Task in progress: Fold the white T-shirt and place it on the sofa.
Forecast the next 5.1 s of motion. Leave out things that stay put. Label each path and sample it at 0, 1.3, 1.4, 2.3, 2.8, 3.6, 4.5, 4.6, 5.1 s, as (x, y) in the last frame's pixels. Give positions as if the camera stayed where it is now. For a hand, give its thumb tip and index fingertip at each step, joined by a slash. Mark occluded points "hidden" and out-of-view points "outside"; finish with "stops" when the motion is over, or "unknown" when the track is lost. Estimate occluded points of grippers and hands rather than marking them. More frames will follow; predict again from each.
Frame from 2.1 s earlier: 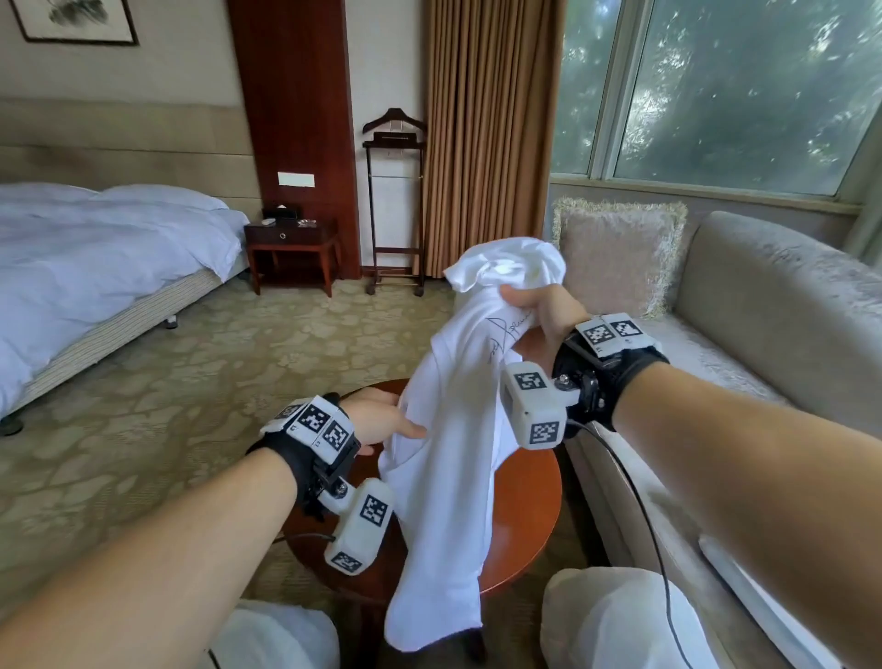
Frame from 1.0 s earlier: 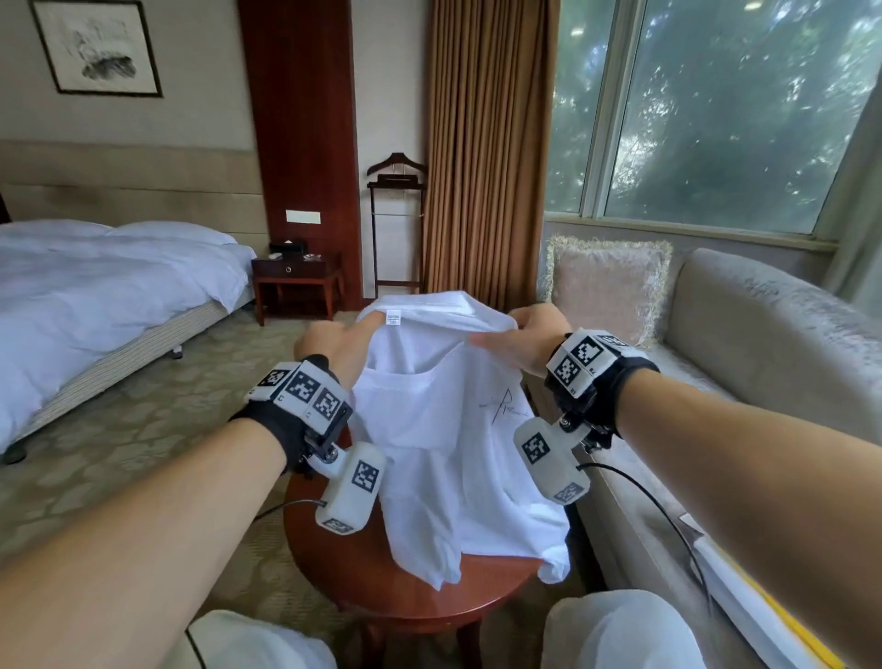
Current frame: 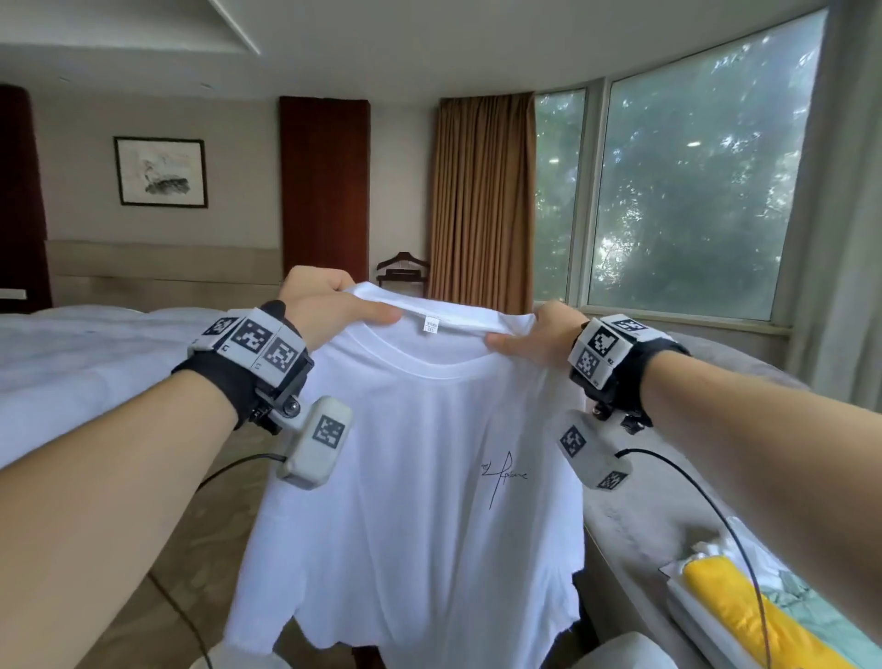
white T-shirt: (420, 483) (417, 530) (419, 535) (419, 577) (422, 579) (424, 583) (424, 571) stops
left hand: (400, 315)/(339, 305) (357, 435)/(327, 448) (363, 439)/(337, 457) (376, 481)/(343, 479) (478, 525)/(461, 510) (492, 558)/(466, 513) (492, 554)/(467, 510) (492, 553)/(467, 510) (487, 535)/(495, 513)
right hand: (482, 336)/(533, 348) (481, 446)/(508, 455) (488, 451)/(504, 458) (485, 484)/(511, 483) (527, 527)/(540, 549) (544, 539)/(545, 552) (509, 510)/(512, 500) (494, 529)/(500, 516) (536, 537)/(528, 536)

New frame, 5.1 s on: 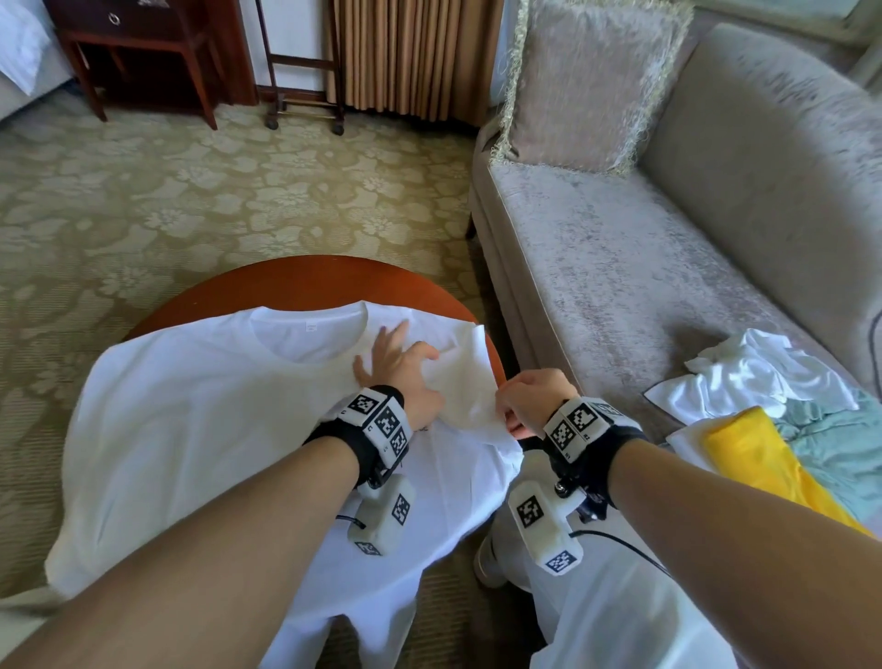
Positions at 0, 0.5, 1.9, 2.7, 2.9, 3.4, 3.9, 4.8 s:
white T-shirt: (310, 469) (299, 468) (291, 517) (294, 461) (290, 467) (280, 473) (273, 477) (303, 473)
left hand: (428, 401)/(441, 359) (485, 444)/(471, 366) (82, 452)/(114, 469) (80, 429)/(125, 433) (80, 432)/(123, 440) (13, 425)/(7, 415) (9, 398)/outside (138, 452)/(129, 435)
right hand: (509, 405)/(495, 403) (491, 469)/(501, 462) (183, 508)/(225, 407) (220, 393)/(256, 327) (218, 385)/(248, 320) (154, 439)/(195, 364) (145, 411)/(203, 340) (268, 417)/(317, 356)

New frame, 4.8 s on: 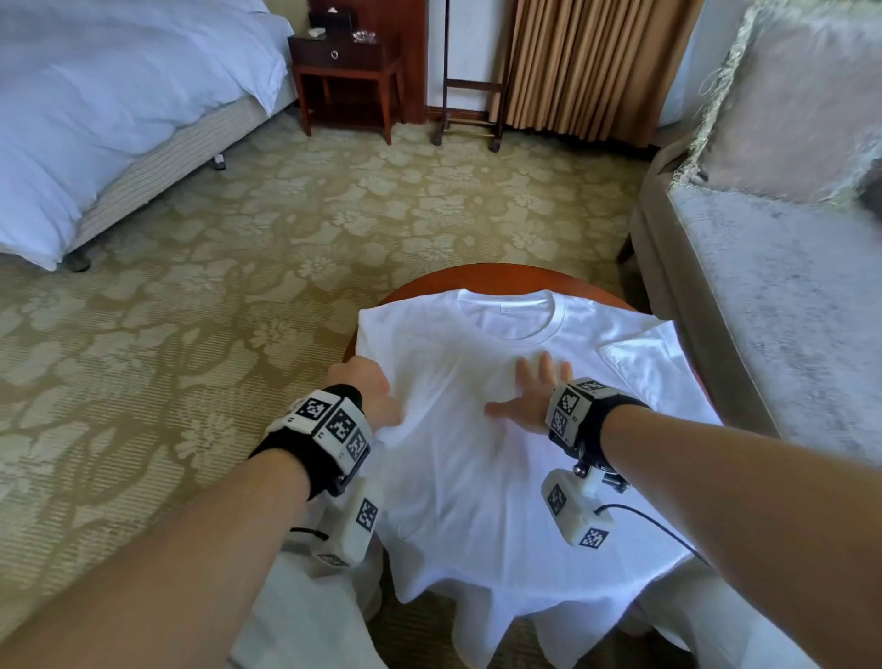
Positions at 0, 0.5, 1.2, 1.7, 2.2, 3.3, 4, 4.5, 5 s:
white T-shirt: (510, 462) (504, 455) (515, 449) (516, 431) (519, 393) (532, 480) (547, 495) (531, 479) (529, 477)
left hand: (391, 411)/(382, 396) (411, 388)/(383, 350) (384, 310)/(367, 280) (384, 310)/(382, 304) (410, 259)/(408, 248) (426, 462)/(409, 428) (440, 428)/(432, 431) (402, 345)/(372, 361) (394, 327)/(365, 341)
right hand: (484, 404)/(521, 358) (474, 404)/(516, 351) (660, 341)/(686, 337) (659, 339)/(669, 338) (667, 290)/(684, 292) (628, 458)/(644, 407) (699, 498)/(705, 498) (696, 380)/(740, 392) (700, 376)/(706, 374)

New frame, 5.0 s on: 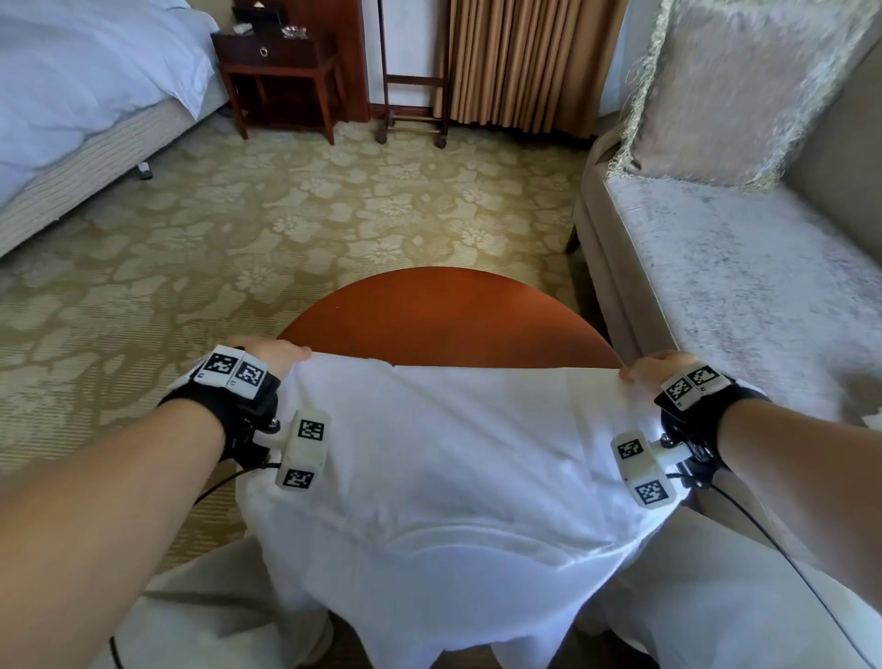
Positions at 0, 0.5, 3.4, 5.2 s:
white T-shirt: (462, 497) (450, 475) (462, 547) (455, 499)
left hand: (306, 347)/(278, 364) (317, 337)/(289, 326) (198, 518)/(186, 505) (149, 508)/(162, 481)
right hand: (630, 372)/(636, 369) (608, 360)/(614, 352) (749, 648)/outside (789, 473)/(804, 479)

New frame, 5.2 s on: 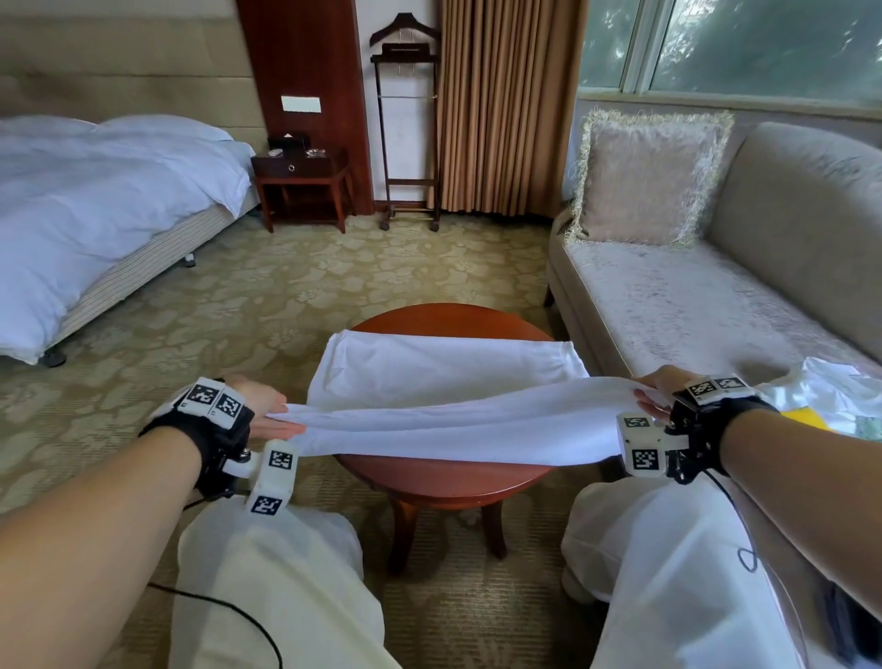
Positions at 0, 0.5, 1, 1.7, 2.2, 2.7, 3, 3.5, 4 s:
white T-shirt: (452, 400) (453, 389) (454, 380) (453, 385) (452, 379) (449, 376) (440, 370) (426, 376) (443, 387)

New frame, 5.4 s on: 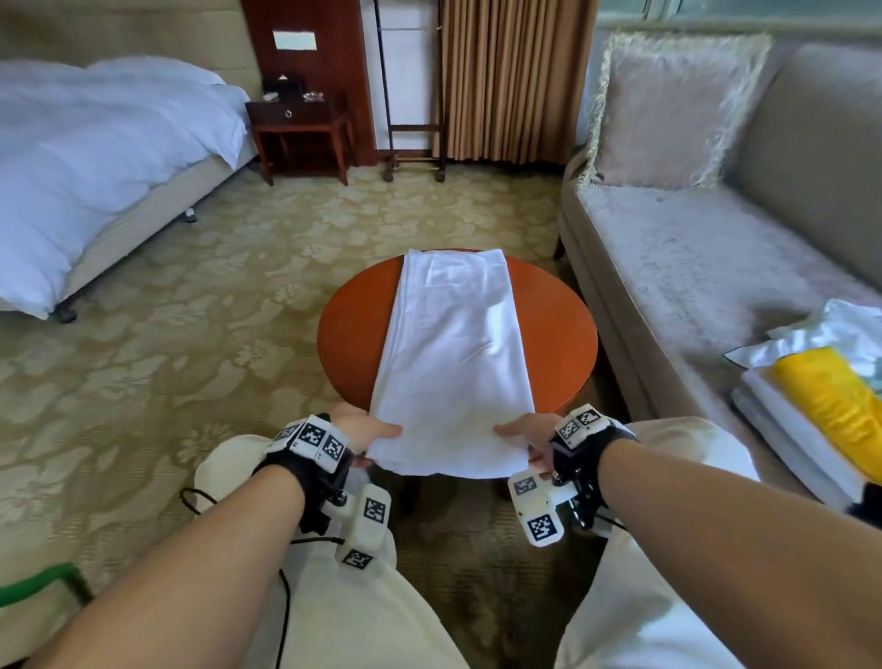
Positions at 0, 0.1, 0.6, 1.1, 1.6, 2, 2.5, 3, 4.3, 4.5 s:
white T-shirt: (452, 359) (453, 361) (453, 353) (461, 343) (453, 340) (454, 339) (453, 348) (452, 338) (458, 345) (458, 344)
left hand: (399, 435)/(384, 437) (402, 427)/(384, 432) (383, 384)/(374, 359) (389, 300)/(387, 278) (393, 284)/(387, 279) (401, 281)/(395, 283) (403, 280)/(395, 292) (408, 313)/(377, 308) (437, 391)/(424, 385) (421, 391)/(391, 368)
right hand: (496, 441)/(518, 451) (508, 442)/(531, 458) (526, 398)/(541, 410) (561, 285)/(546, 289) (515, 289)/(525, 296) (514, 276)/(519, 285) (511, 284)/(517, 295) (501, 318)/(527, 328) (484, 390)/(503, 386) (501, 387)/(539, 372)

